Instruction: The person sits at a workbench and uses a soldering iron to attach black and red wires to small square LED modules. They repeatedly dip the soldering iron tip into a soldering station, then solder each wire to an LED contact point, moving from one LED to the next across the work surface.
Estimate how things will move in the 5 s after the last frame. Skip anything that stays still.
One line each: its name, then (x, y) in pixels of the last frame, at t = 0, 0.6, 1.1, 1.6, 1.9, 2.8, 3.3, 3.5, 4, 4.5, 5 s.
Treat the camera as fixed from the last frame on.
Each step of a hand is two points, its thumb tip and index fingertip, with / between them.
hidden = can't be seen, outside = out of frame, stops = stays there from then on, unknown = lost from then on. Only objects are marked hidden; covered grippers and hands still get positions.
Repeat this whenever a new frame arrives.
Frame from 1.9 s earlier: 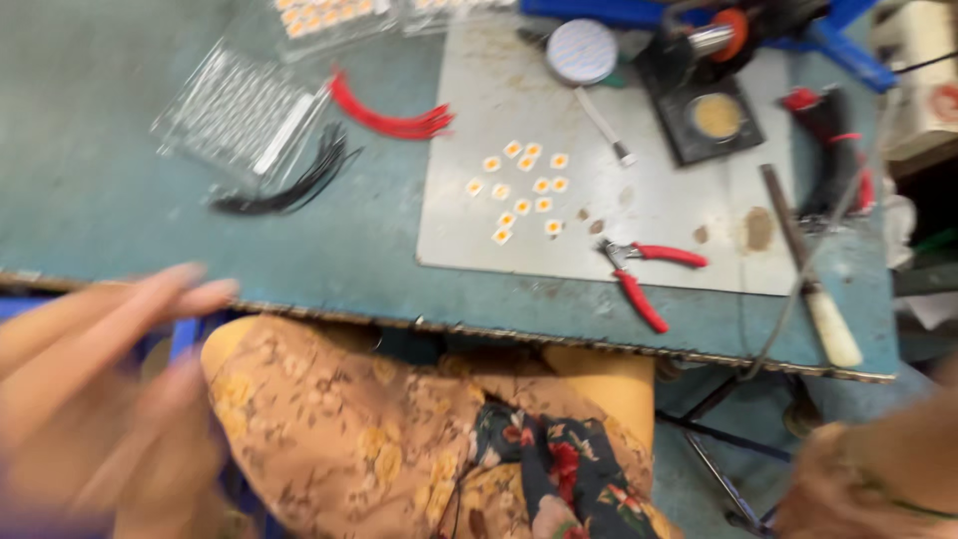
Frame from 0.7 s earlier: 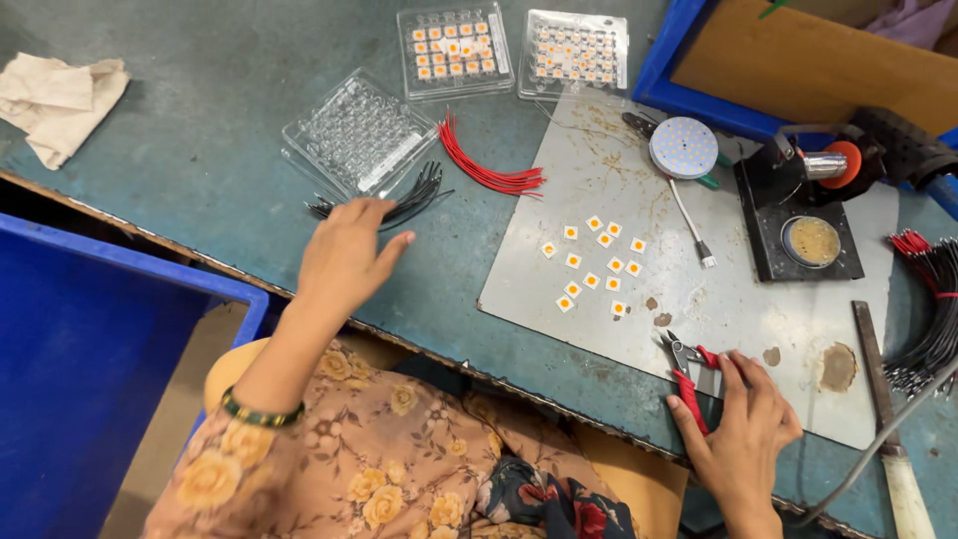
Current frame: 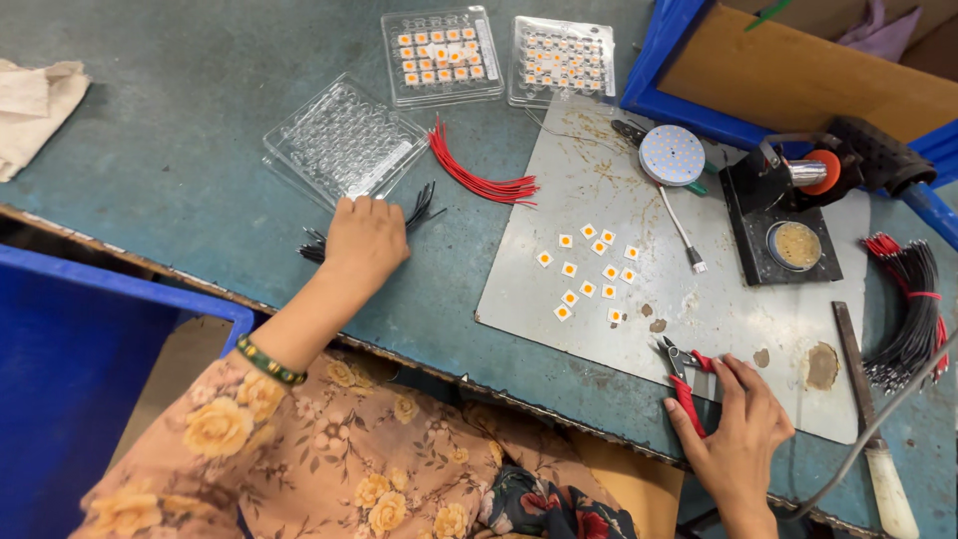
bundle of black wires: (377, 232) (436, 251) (546, 364) (585, 361) (598, 357) (510, 379) (510, 384) (494, 361) (466, 340) (509, 299) (541, 290)
left hand: (397, 236)/(387, 225) (448, 251)/(450, 258) (534, 378)/(537, 399) (524, 400)/(516, 425) (528, 405)/(522, 427) (536, 403)/(532, 358) (537, 390)/(537, 371) (514, 360)/(525, 358) (489, 330)/(498, 336) (508, 276)/(501, 286) (494, 300)/(506, 278)
right hand: (669, 405)/(719, 361) (678, 397)/(724, 358) (543, 355)/(510, 359) (625, 309)/(608, 345) (635, 312)/(609, 342) (562, 312)/(554, 323) (548, 321)/(531, 334) (535, 321)/(479, 323) (531, 394)/(541, 358) (500, 296)/(517, 319) (533, 278)/(544, 311)

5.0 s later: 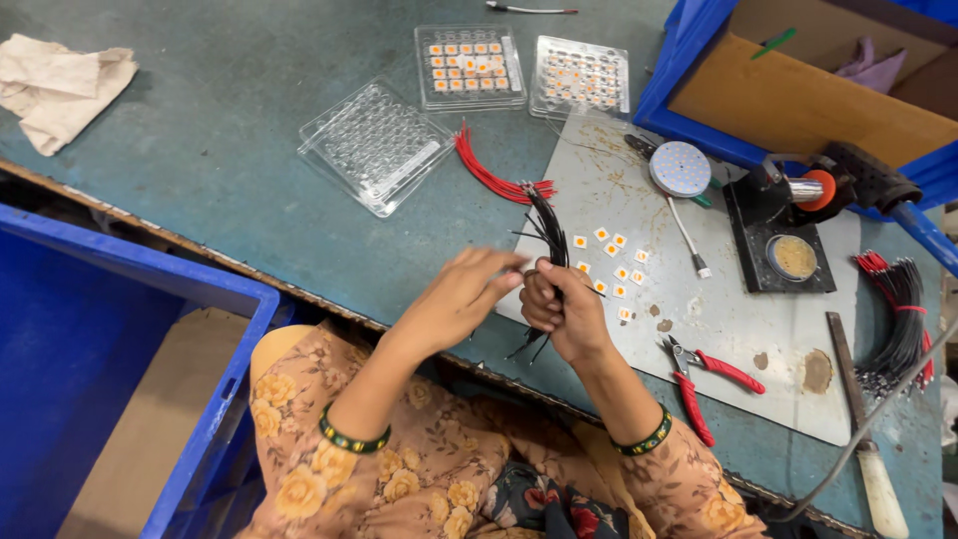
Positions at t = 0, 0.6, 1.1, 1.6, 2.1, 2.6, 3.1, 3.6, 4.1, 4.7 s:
bundle of black wires: (555, 273) (555, 267) (581, 264) (569, 271) (582, 268) (583, 273) (586, 279) (526, 358) (506, 426) (568, 417)
left hand: (513, 275)/(523, 259) (536, 299)/(533, 280) (473, 285)/(499, 275) (494, 274)/(533, 253) (491, 267)/(525, 243) (468, 256)/(537, 231) (493, 262)/(542, 242) (535, 391)/(529, 329) (474, 430)/(463, 407) (602, 459)/(604, 365)
right hand: (545, 266)/(554, 297) (554, 260)/(534, 273) (596, 237)/(571, 268) (557, 251)/(546, 274) (568, 255)/(574, 299) (561, 260)/(566, 308) (572, 259)/(567, 308) (532, 376)/(549, 382) (532, 432)/(564, 430) (582, 416)/(581, 433)

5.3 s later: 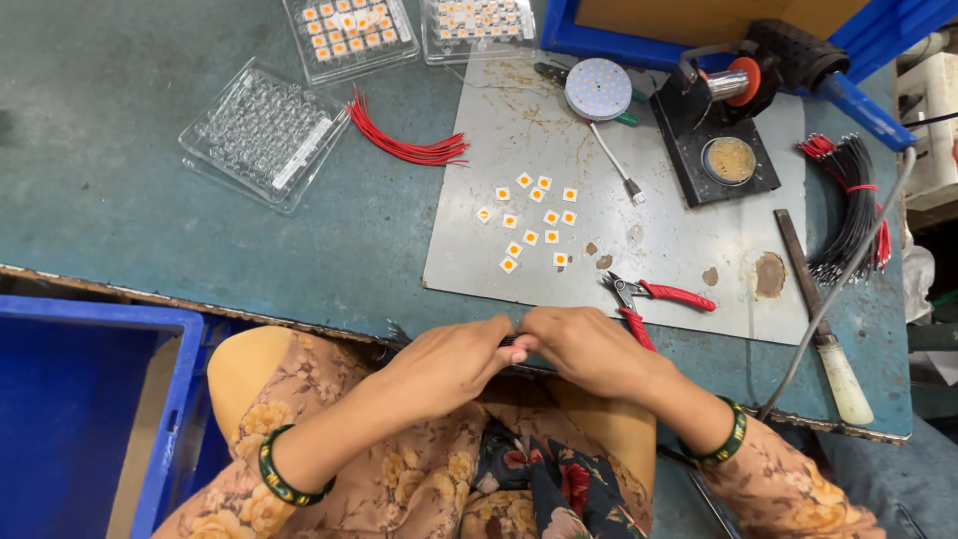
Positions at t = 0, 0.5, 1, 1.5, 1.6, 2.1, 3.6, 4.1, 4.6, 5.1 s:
bundle of black wires: (486, 344) (487, 331) (489, 337) (495, 344) (495, 342) (474, 330) (666, 136) (659, 125) (672, 119) (677, 140)
left hand: (520, 351)/(496, 347) (517, 316)/(519, 346) (516, 318)/(520, 349) (528, 320)/(535, 356) (528, 320)/(536, 356) (510, 309)/(523, 335) (728, 155)/(712, 154) (715, 145)/(702, 146) (732, 145)/(712, 141) (756, 142)/(722, 157)
right hand: (523, 345)/(537, 340) (584, 318)/(561, 298) (576, 305)/(545, 274) (598, 270)/(511, 202) (593, 268)/(510, 205) (564, 319)/(548, 298) (690, 319)/(695, 305) (692, 319)/(697, 306) (687, 322)/(690, 308) (682, 326)/(685, 315)

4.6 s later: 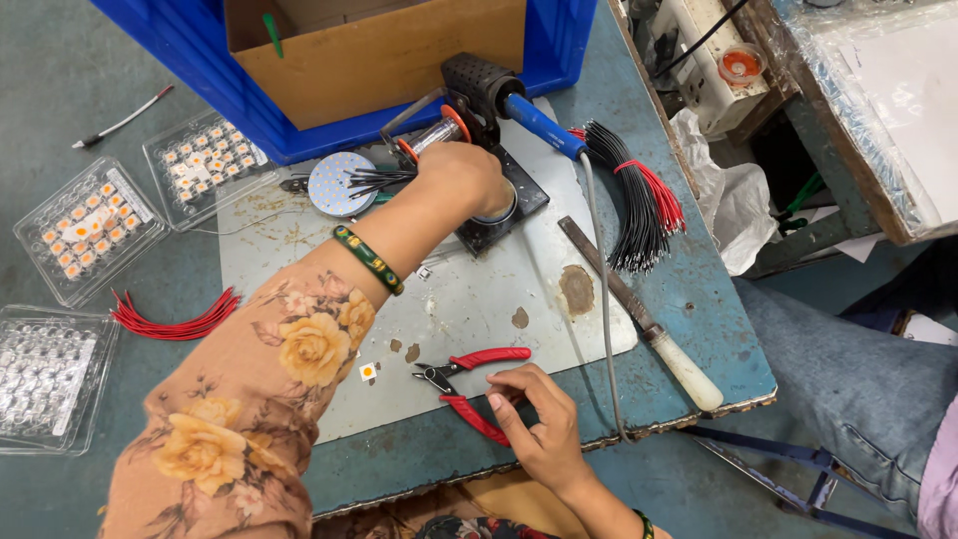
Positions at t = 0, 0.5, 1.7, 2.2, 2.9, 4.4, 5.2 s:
bundle of black wires: (427, 183) (426, 210) (192, 384) (189, 419) (176, 445) stops
blue soldering iron: (516, 106) (516, 106) (516, 106) (516, 106) (536, 144) (407, 308) (439, 298)
small square LED module: (300, 415) (300, 415) (300, 415) (300, 415) (300, 415) (282, 434) (282, 429)
left hand: (486, 188)/(476, 184) (489, 187)/(477, 206) (233, 398)/(235, 384) (236, 440)/(222, 414) (219, 477)/(195, 454) (298, 460)/(279, 437) (302, 452)/(279, 432)
right hand: (496, 398)/(494, 381) (493, 403)/(494, 389) (503, 398)/(515, 375) (489, 391)/(499, 369) (577, 128)/(577, 139) (499, 305)/(494, 316) (534, 302)/(518, 325)

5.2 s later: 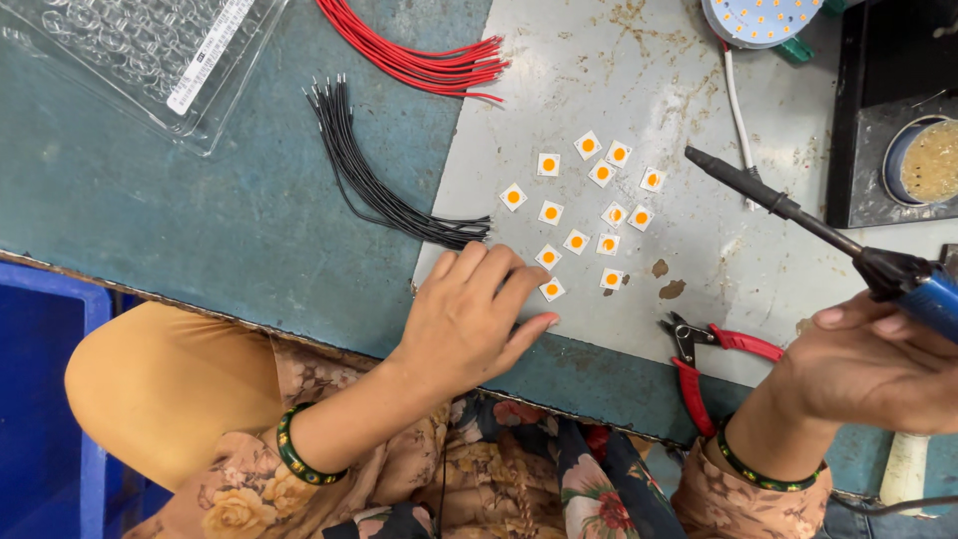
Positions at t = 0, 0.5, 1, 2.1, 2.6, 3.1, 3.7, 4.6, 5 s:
blue soldering iron: (891, 274) (889, 275) (906, 285) (949, 292) (944, 301) outside (846, 395) (740, 450) (699, 439)
single black wire: hidden hidden hidden hidden (479, 276) (472, 307) (466, 337) (458, 331) (456, 328)
small square LED module: (552, 289) (556, 295) (575, 303) stops
left hand: (547, 319)/(536, 282) (557, 322)/(540, 292) (489, 258)/(487, 236) (463, 240)/(461, 232) (536, 276)/(536, 266) (370, 163)/(368, 176) (541, 336)/(535, 330) (535, 328)/(532, 320) (535, 325)/(532, 319)
right hand: outside/(882, 338) outside/(885, 329) outside/(910, 316) outside outside outside outside/(955, 391) (825, 506)/(851, 466) (779, 491)/(814, 447)

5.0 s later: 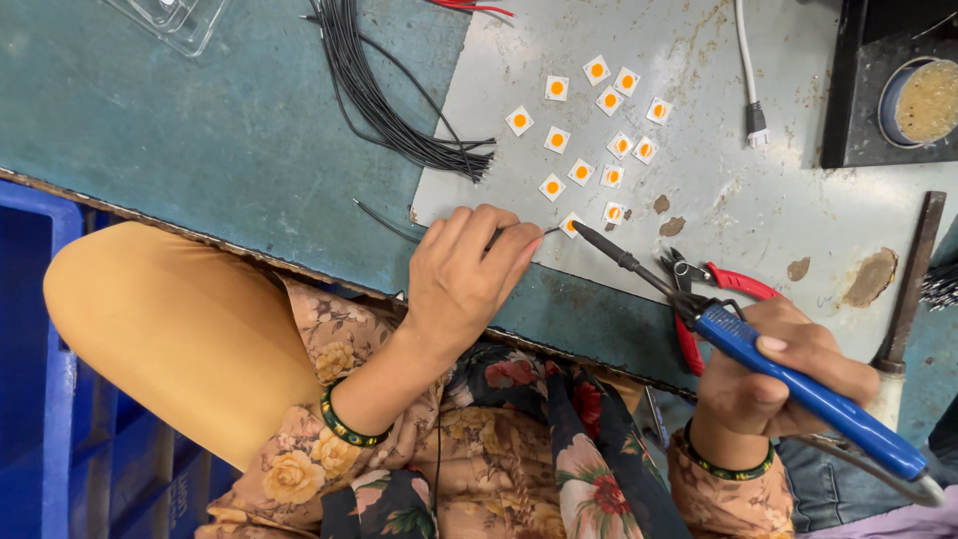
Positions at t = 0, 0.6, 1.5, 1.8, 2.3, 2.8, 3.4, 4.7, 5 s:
blue soldering iron: (709, 319) (698, 318) (689, 321) (689, 323) (677, 320) (700, 327) (799, 296) (866, 219) (878, 221)
right hand: (768, 388)/(799, 353) (750, 385)/(782, 346) (737, 391)/(777, 350) (740, 396)/(780, 354) (712, 392)/(756, 346) (743, 405)/(789, 358) (876, 378)/(897, 339) outside/(955, 255) outside

